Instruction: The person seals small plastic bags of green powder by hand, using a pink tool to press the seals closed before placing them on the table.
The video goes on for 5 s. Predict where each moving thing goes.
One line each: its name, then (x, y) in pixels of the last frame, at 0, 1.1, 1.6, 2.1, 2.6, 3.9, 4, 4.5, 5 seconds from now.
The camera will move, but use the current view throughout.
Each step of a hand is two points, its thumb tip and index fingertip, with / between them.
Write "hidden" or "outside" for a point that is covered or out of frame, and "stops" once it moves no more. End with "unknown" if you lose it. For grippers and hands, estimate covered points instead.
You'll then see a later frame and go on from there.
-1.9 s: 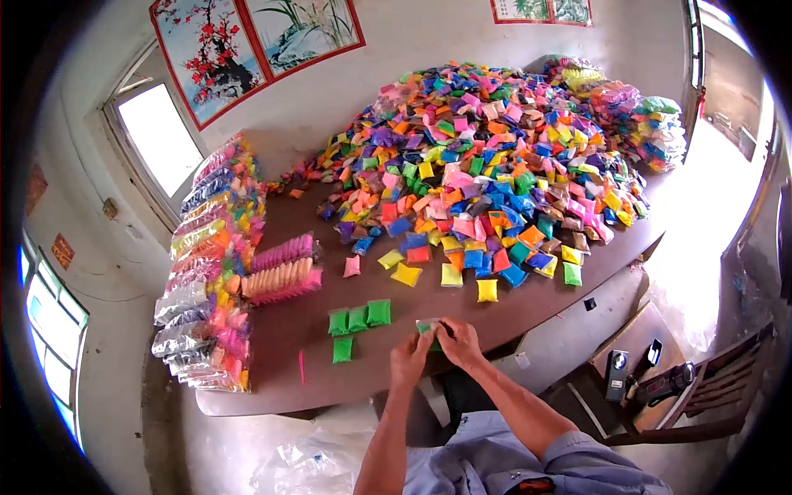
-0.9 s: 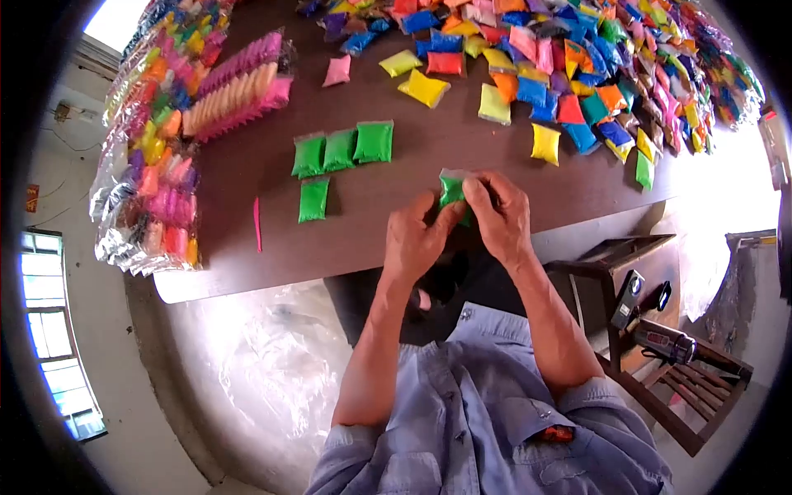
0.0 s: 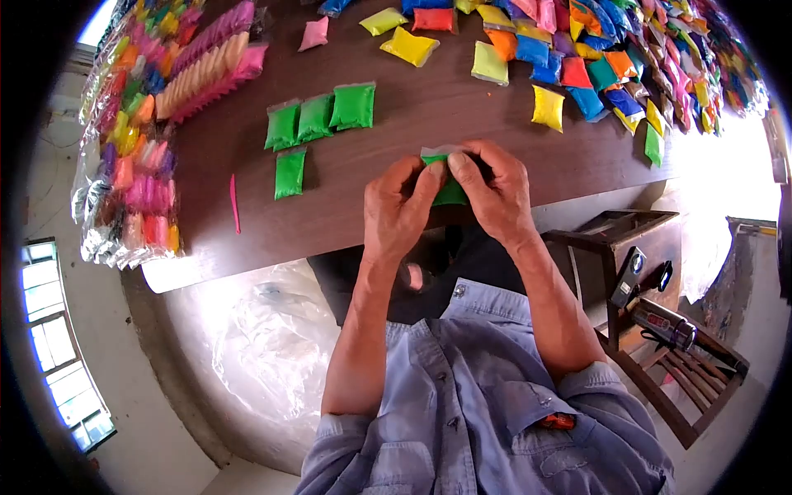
small bag of green powder: (444, 176) (458, 151) (449, 158) (445, 170) (444, 178) (444, 158) (448, 154) (449, 154) (444, 165)
left hand: (437, 168)/(434, 171) (434, 175)/(418, 148) (437, 173)/(430, 162) (428, 173)/(421, 168) (427, 167)/(420, 160) (435, 170)/(427, 161) stops

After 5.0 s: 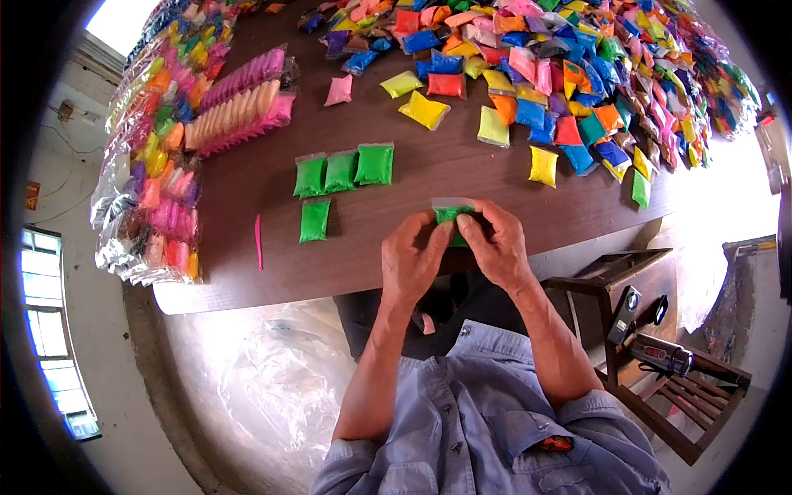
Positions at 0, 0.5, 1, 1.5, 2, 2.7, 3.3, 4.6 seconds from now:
small bag of green powder: (453, 220) (450, 226) (449, 229) (446, 218) (453, 212) (450, 221) (449, 224) (450, 236)

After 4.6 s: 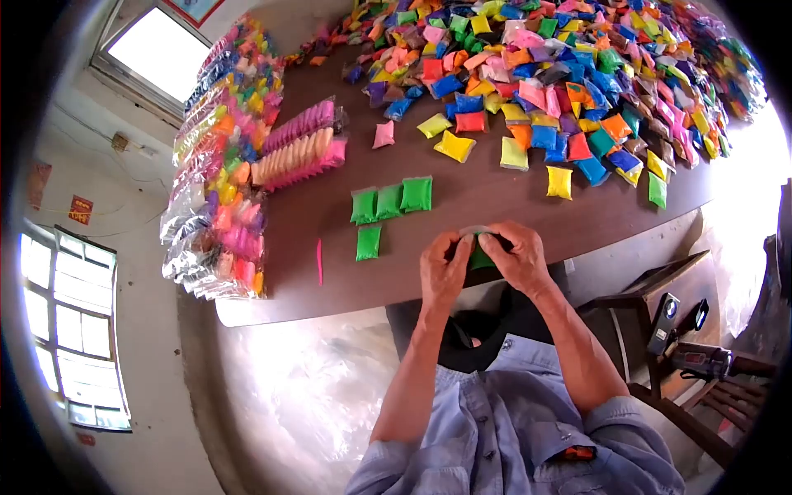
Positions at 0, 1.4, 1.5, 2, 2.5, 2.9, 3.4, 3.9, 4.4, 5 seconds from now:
pink plastic tool: (319, 261) (313, 263) (313, 261) (302, 268) (470, 250) (465, 232) (481, 233) (476, 241) (458, 234) (462, 237)
left hand: (468, 238)/(464, 242) (310, 268)/(309, 268) (309, 269)/(308, 269) (303, 273)/(303, 275) (460, 258)/(458, 252) (457, 236)/(453, 233) (472, 235)/(469, 233) (464, 248)/(463, 246) (452, 241)/(450, 240) (452, 244)/(449, 241)
right hand: (484, 239)/(486, 230) (502, 251)/(504, 236) (501, 251)/(502, 237) (498, 262)/(499, 243) (496, 265)/(489, 250) stops

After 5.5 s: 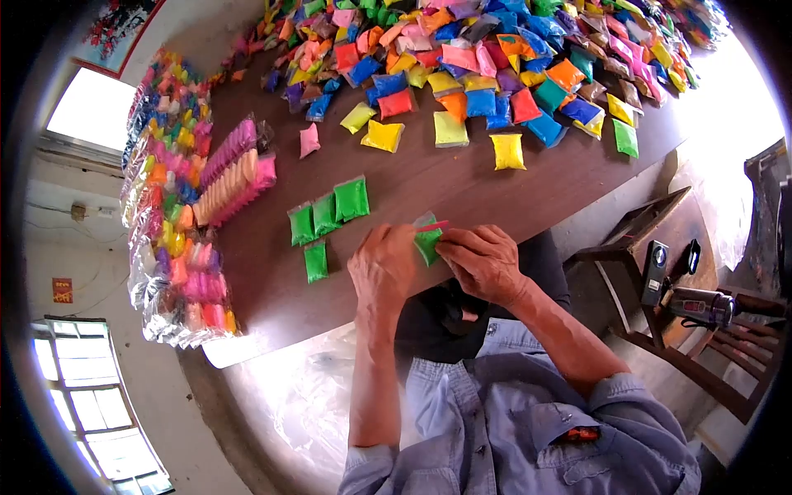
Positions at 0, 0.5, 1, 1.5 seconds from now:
small bag of green powder: (427, 239) (425, 240) (426, 241) (447, 228)
pink plastic tool: (420, 230) (418, 246) (392, 240) (399, 241)
left hand: (411, 233)/(405, 229) (409, 255)/(404, 252) (388, 249)/(386, 248) (393, 247)/(388, 246)
right hand: (451, 258)/(441, 247) (452, 259)/(443, 249) (444, 270)/(437, 249) (465, 239)/(463, 223)

